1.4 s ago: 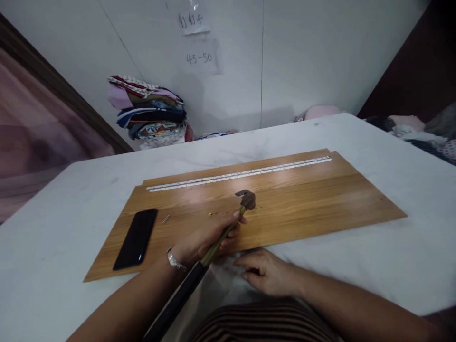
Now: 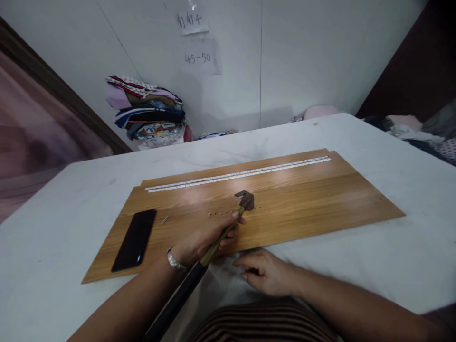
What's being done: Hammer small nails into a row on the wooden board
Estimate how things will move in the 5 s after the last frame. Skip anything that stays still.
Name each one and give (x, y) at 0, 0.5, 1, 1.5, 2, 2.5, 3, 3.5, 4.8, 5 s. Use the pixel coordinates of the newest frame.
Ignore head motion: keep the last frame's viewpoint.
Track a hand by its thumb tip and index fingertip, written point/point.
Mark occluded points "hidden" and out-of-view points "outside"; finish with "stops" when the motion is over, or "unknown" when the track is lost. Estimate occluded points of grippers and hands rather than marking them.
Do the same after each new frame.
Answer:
claw hammer with yellow and black handle: (207, 257) (208, 257) (208, 257) (208, 257) (208, 258) (209, 256) (208, 256) (209, 256) (205, 252) (216, 224)
left hand: (238, 213)/(243, 223) (238, 213)/(242, 224) (238, 213)/(242, 223) (239, 213)/(243, 224) (239, 214)/(243, 224) (239, 212)/(242, 225) (239, 212)/(241, 222) (239, 213)/(243, 223) (237, 204)/(242, 212) (230, 174)/(238, 182)
right hand: (246, 277)/(232, 271) (246, 277)/(232, 271) (246, 278)/(231, 272) (245, 277)/(232, 272) (245, 277)/(232, 272) (245, 277)/(232, 271) (244, 277)/(230, 272) (244, 279)/(232, 273) (246, 278)/(232, 273) (245, 270)/(234, 260)

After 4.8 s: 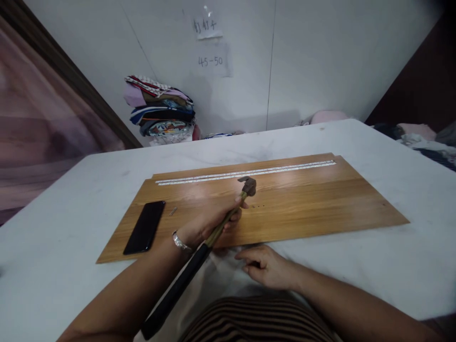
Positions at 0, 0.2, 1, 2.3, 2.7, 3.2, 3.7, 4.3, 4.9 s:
claw hammer with yellow and black handle: (211, 240) (222, 216) (298, 223) (304, 246) stops
left hand: (242, 199)/(246, 207) (238, 170)/(244, 178) (267, 194)/(275, 196) (238, 225)/(237, 227) stops
right hand: (246, 270)/(233, 264) (246, 262)/(236, 252) (275, 198)/(271, 196) (279, 229)/(272, 220) (279, 232)/(266, 217) (279, 233)/(274, 228) (278, 234)/(270, 223) (279, 233)/(270, 224) (279, 233)/(266, 217)

